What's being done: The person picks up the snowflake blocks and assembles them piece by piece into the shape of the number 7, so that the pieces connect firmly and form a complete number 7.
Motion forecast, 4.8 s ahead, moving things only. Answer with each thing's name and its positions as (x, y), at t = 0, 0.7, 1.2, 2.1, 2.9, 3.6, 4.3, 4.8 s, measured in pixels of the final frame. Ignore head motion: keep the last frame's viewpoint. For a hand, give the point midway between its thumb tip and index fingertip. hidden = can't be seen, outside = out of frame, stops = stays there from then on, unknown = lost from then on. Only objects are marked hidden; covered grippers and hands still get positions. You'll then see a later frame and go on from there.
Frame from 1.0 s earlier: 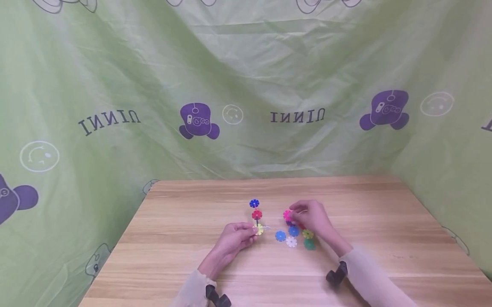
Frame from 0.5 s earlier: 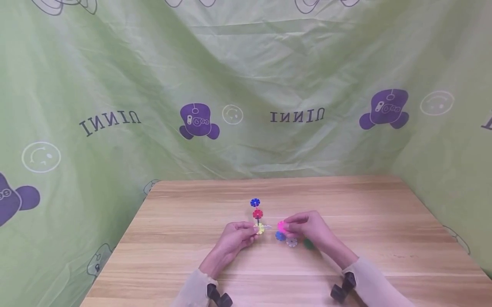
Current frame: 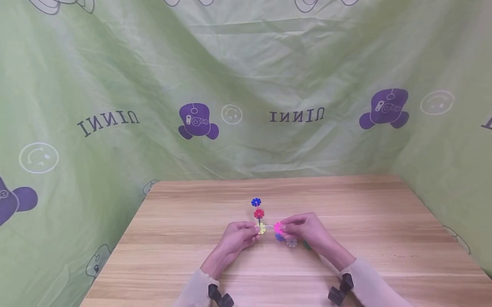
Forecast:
multicolored snowflake block chain: (259, 217) (260, 221) (261, 223) (261, 214) (253, 211) stops
pink snowflake block: (279, 228) (277, 233) (277, 237) (274, 229) (265, 226) stops
red snowflake block: (303, 223) (303, 223) (303, 223) (303, 223) (303, 223) (303, 223) (301, 223) (284, 220)
right hand: (282, 229) (279, 233) (280, 236) (277, 230) (284, 222) (306, 226) (301, 225) (287, 222)

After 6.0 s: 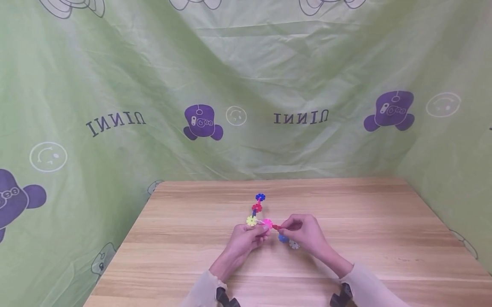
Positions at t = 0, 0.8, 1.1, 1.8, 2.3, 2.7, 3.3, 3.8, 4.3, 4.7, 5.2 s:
yellow snowflake block: (311, 236) (311, 236) (311, 236) (311, 236) (311, 236) (311, 235) (314, 234) (301, 234) (287, 234) (283, 232) (280, 233)
right hand: (281, 233) (276, 235) (275, 234) (288, 230) (312, 238) (312, 240) (316, 237) (304, 234) (291, 234) (286, 232) (282, 233)

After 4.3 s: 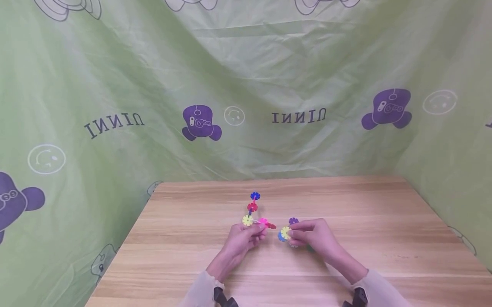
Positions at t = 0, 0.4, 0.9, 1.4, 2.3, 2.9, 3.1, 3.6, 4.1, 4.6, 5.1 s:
pink snowflake block: (263, 223) (266, 224) (264, 225) (262, 221) (254, 220) stops
red snowflake block: (271, 225) (273, 227) (271, 228) (269, 225) (261, 224) stops
yellow snowflake block: (286, 233) (282, 231) (279, 232) (275, 228) (268, 227) stops
green snowflake block: (313, 246) (313, 246) (313, 246) (313, 246) (313, 246) (313, 246) (313, 246) (312, 246) (308, 245) (289, 231) (282, 226)
right hand: (290, 232) (285, 231) (281, 232) (279, 228) (291, 229) (313, 246) (313, 247) (315, 250) (311, 248) (294, 233) (286, 231)

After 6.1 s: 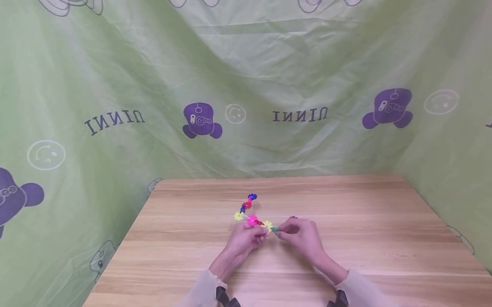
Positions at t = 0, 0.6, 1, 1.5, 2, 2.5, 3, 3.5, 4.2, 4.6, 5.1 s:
purple snowflake block: (293, 220) (293, 220) (293, 220) (293, 220) (292, 219) (293, 219) (290, 219) (283, 226) (279, 230) (279, 231) (278, 235)
right hand: (277, 234) (274, 233) (281, 232) (292, 224) (294, 223) (295, 223) (296, 221) (288, 228) (283, 231) (283, 232) (281, 235)

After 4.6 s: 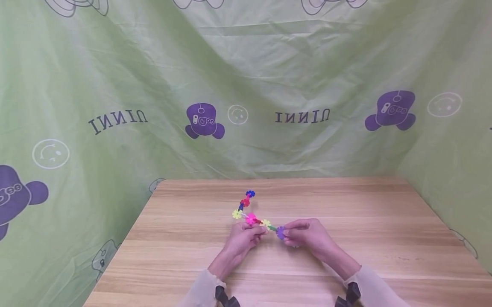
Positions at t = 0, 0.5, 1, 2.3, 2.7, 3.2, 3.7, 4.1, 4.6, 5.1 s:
multicolored snowflake block chain: (244, 205) (243, 208) (241, 205) (233, 198) (232, 199) (232, 198) (235, 199) (234, 198) (236, 198) (232, 203)
pink snowflake block: (251, 219) (251, 224) (249, 218) (237, 210) (237, 212) (237, 212) (239, 212) (239, 211) (240, 211) (239, 215)
red snowflake block: (259, 222) (259, 225) (256, 220) (244, 214) stops
yellow snowflake block: (266, 224) (266, 228) (264, 223) (250, 217) stops
green snowflake block: (273, 229) (273, 232) (270, 226) (257, 222) (257, 223) (257, 222) (259, 221) stops
purple snowflake block: (281, 232) (280, 235) (277, 231) (264, 226) (264, 226) (264, 226) (266, 225) stops
light blue snowflake block: (295, 231) (295, 231) (295, 231) (295, 231) (293, 231) (294, 232) (293, 226) (282, 227) (277, 226) (273, 227)
right hand: (285, 233) (283, 236) (281, 232) (298, 233) (296, 234) (299, 236) (298, 229) (286, 229) (281, 230) (278, 233)

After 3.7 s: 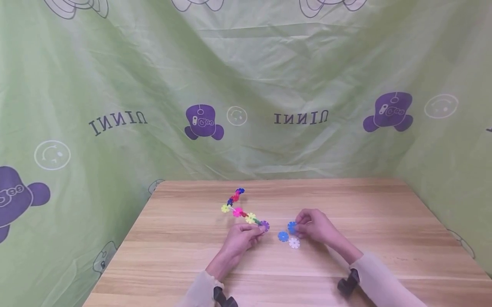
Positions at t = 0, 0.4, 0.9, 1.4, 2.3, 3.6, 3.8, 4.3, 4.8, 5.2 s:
light blue snowflake block: (292, 227) (280, 227) (275, 227) (272, 228) stops
white snowflake block: (294, 243) (294, 243) (294, 243) (294, 243) (294, 243) (293, 243) (294, 244) (285, 239) (280, 235) (280, 235)
right hand: (297, 230) (284, 230) (280, 231) (276, 233) (290, 234) (296, 246) (296, 247) (289, 242) (284, 237) (283, 237)

